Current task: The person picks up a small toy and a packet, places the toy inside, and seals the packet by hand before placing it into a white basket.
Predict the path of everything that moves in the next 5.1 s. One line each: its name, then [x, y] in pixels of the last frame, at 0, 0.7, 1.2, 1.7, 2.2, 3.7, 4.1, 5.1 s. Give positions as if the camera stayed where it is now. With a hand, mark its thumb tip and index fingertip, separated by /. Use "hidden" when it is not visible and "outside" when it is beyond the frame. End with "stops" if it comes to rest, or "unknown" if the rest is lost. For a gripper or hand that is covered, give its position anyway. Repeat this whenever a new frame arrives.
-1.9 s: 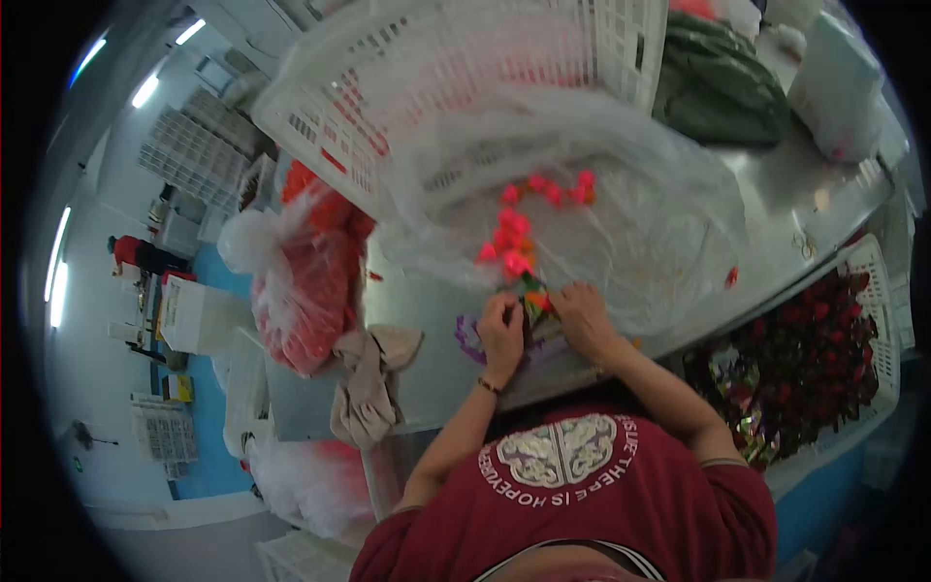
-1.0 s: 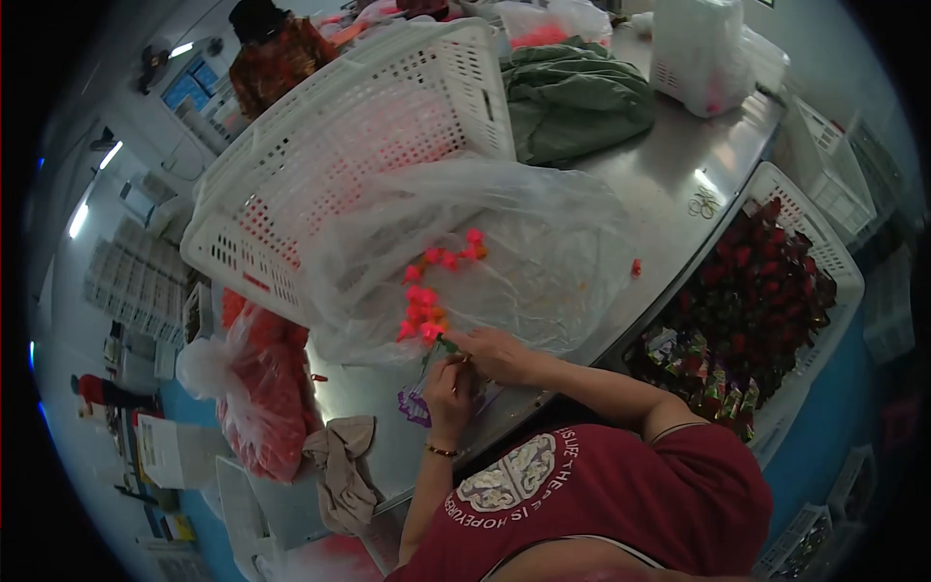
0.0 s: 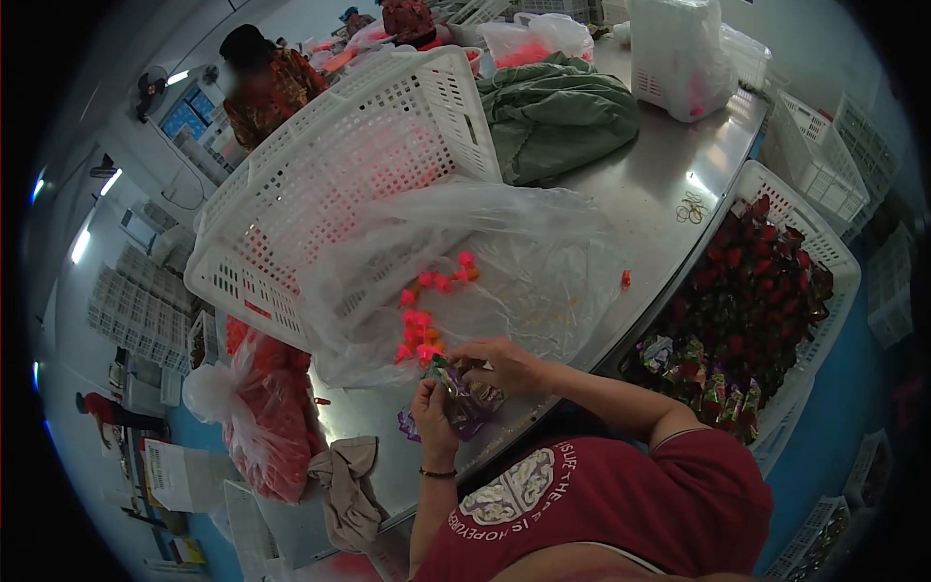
purple and green foil packet: [473, 394] [476, 403] [466, 395] [461, 396] [458, 328] [675, 301] [668, 318] [652, 351]
left hand: [445, 381]/[449, 384] [451, 382]/[455, 382] [452, 377]/[454, 380] [439, 371]/[440, 373] [401, 385]/[410, 376] [455, 389]/[459, 386] [456, 404]/[447, 394] [451, 381]/[448, 379]
right hand: [470, 376]/[450, 356] [470, 381]/[451, 369] [469, 379]/[461, 367] [456, 376]/[452, 371] [465, 311]/[465, 308] [682, 297]/[683, 293] [626, 334]/[629, 329] [480, 347]/[482, 337]

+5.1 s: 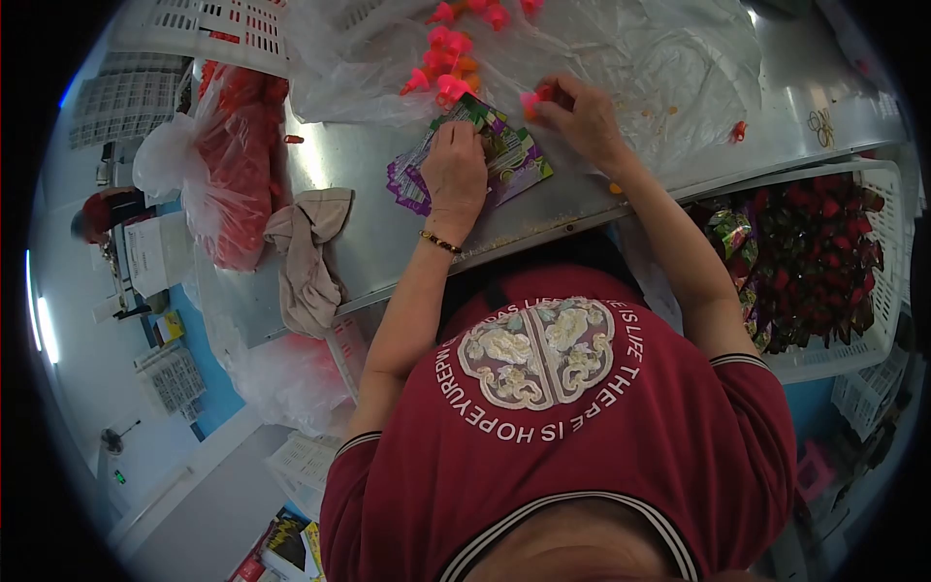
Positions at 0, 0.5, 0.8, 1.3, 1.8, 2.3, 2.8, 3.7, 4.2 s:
pink and orange toy: [534, 102] [492, 108] [497, 121] [491, 130] [490, 128] hidden hidden hidden hidden
purple and green foil packet: [490, 143] [492, 146] [491, 150] [493, 156] [493, 152] [499, 146] [492, 136] [499, 153] [497, 161]
left hand: [475, 137]/[472, 134] [470, 138]/[465, 137] [465, 140]/[462, 141] [463, 140]/[460, 137] [470, 142]/[466, 135] [475, 126]/[469, 122] [478, 119]/[484, 116] [495, 127]/[486, 113] [490, 127]/[478, 130]
right hand: [536, 105]/[542, 94] [505, 118]/[508, 115] [514, 129]/[517, 118] [522, 137]/[509, 127] [508, 131]/[488, 115] [498, 112]/[501, 75] [500, 118]/[488, 75] [504, 118]/[495, 93] [514, 122]/[516, 113]

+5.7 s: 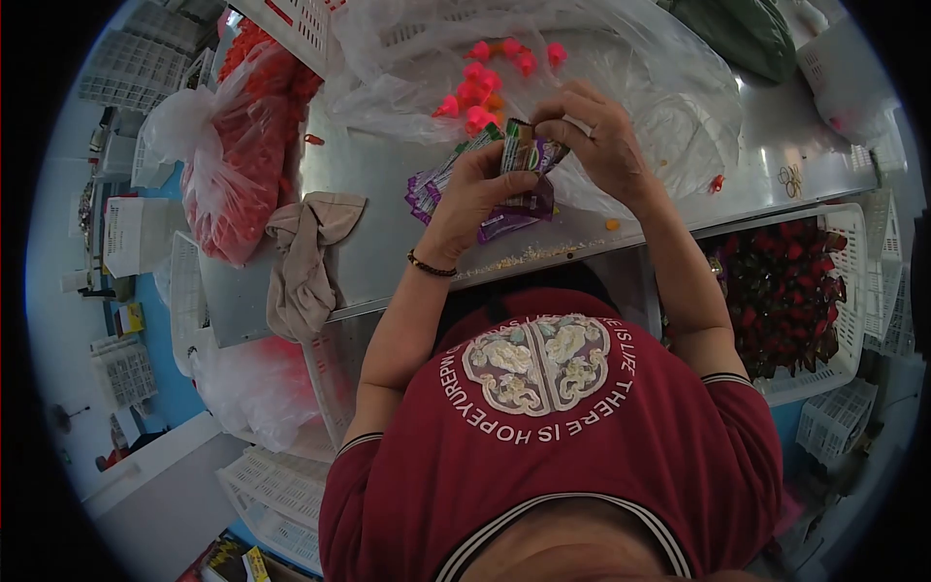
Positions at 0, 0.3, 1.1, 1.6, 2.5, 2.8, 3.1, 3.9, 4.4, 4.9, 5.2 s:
purple and green foil packet: [529, 163] [519, 149] [541, 148] [562, 149] [574, 167] [660, 137] [768, 243] [731, 260] stops
pink and orange toy: hidden hidden hidden hidden hidden hidden hidden hidden hidden [560, 133] [583, 126]
left hand: [536, 176]/[537, 151] [527, 167]/[524, 144] [528, 152]/[513, 130] [520, 137]/[513, 140] [505, 138]/[509, 139] [477, 152]/[483, 144] [490, 176]/[494, 167] [515, 198]/[509, 180] [510, 190]/[509, 180] [510, 186]/[506, 175] [500, 181]/[493, 169]
right hand: [541, 135]/[539, 125] [541, 136]/[538, 132] [545, 132]/[541, 125] [567, 109]/[563, 117] [559, 130]/[559, 130] [635, 130]/[635, 122] [776, 229]/[778, 226] [688, 202]/[692, 200] [508, 101]/[495, 87] [567, 136]/[565, 111] [560, 151]/[557, 138]

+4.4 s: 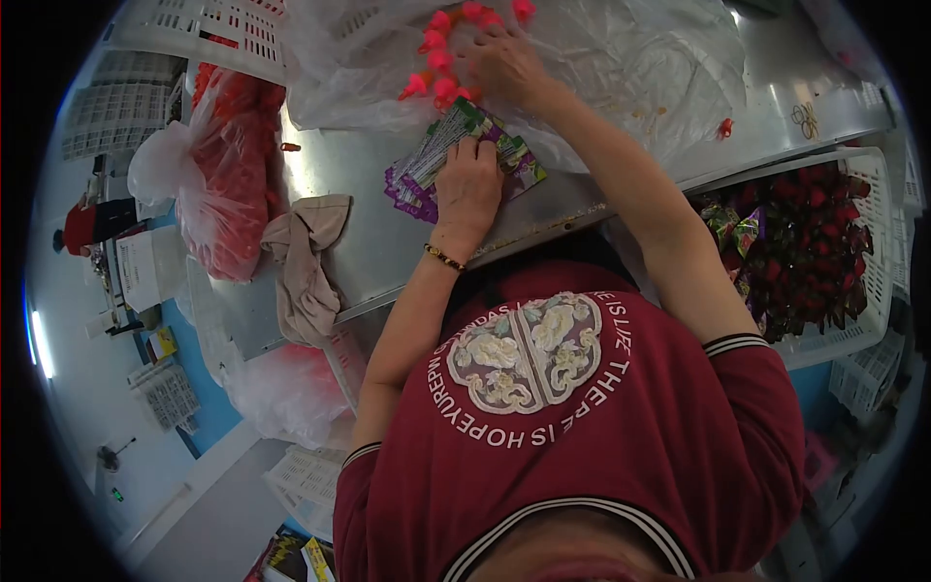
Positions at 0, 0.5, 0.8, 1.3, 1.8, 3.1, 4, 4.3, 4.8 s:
pink and orange toy: hidden hidden [515, 115] [515, 133] [473, 125] [480, 135] [476, 133] hidden hidden
pink and orange toy: hidden [537, 94] [562, 83] stops
left hand: [491, 164]/[489, 154] [491, 160]/[484, 150] [480, 157]/[470, 145] [467, 142]/[464, 139] [454, 144]/[449, 143] [454, 143]/[450, 142] [456, 145]/[453, 142] [463, 143]/[459, 137] [451, 140]/[443, 138]
right hand: [476, 68]/[458, 56] [544, 97]/[537, 69] [539, 115]/[533, 101] [537, 134]/[542, 129] [495, 133]/[499, 126] [505, 145]/[512, 140] [497, 134]/[505, 132] [500, 140]/[507, 139] [483, 133]/[475, 125]

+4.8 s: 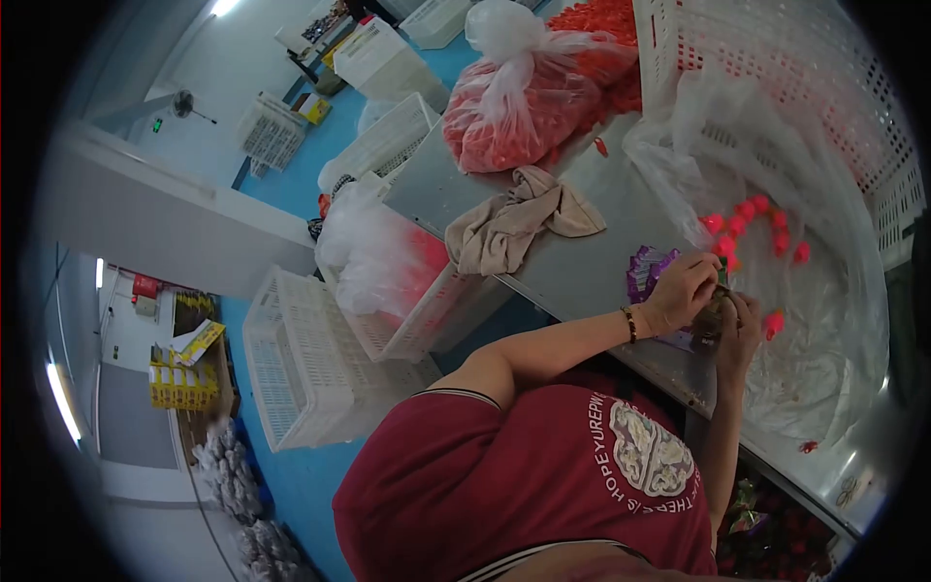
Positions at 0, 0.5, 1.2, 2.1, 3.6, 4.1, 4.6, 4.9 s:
purple and green foil packet: [710, 314] [720, 325] [722, 343] [729, 317] [729, 315] [720, 306] [725, 295] [740, 297]
left hand: [711, 288]/[711, 283] [737, 292]/[731, 289] [743, 327]/[747, 325] [737, 288]/[727, 293] [731, 315]/[738, 304] [726, 290]/[728, 282] [721, 276]/[723, 272] [727, 283]/[728, 283]
right hand: [726, 305]/[726, 295] [742, 307]/[744, 294] [754, 330]/[755, 315] [746, 316]/[756, 315] [749, 299]/[746, 293] [741, 294]/[743, 287] [762, 292]/[763, 280] [759, 293]/[755, 282]

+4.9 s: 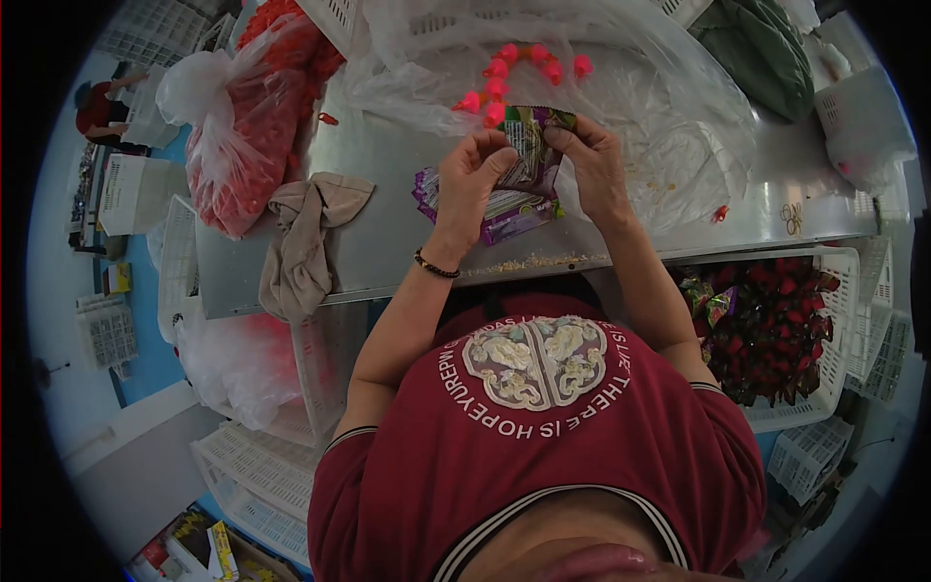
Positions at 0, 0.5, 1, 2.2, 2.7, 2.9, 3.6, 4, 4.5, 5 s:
purple and green foil packet: [532, 148] [556, 136] [553, 153] [553, 147] [582, 134] [583, 141] [757, 335] [711, 348] stops
left hand: [508, 148]/[510, 145] [523, 167]/[521, 169] [553, 151]/[548, 143] [538, 107]/[544, 120] [554, 165]/[546, 164] [552, 168]/[546, 167] [543, 180]/[544, 182] [504, 184]/[506, 186] [439, 98]/[474, 86] [311, 113]/[344, 82]
right hand: [549, 131]/[538, 124] [573, 115]/[561, 110] [572, 128]/[563, 130] [571, 107]/[557, 107] [596, 99]/[588, 95] [604, 102]/[596, 98] [765, 337]/[767, 333] [714, 351]/[716, 346] [756, 300]/[759, 291] [651, 188]/[648, 178]

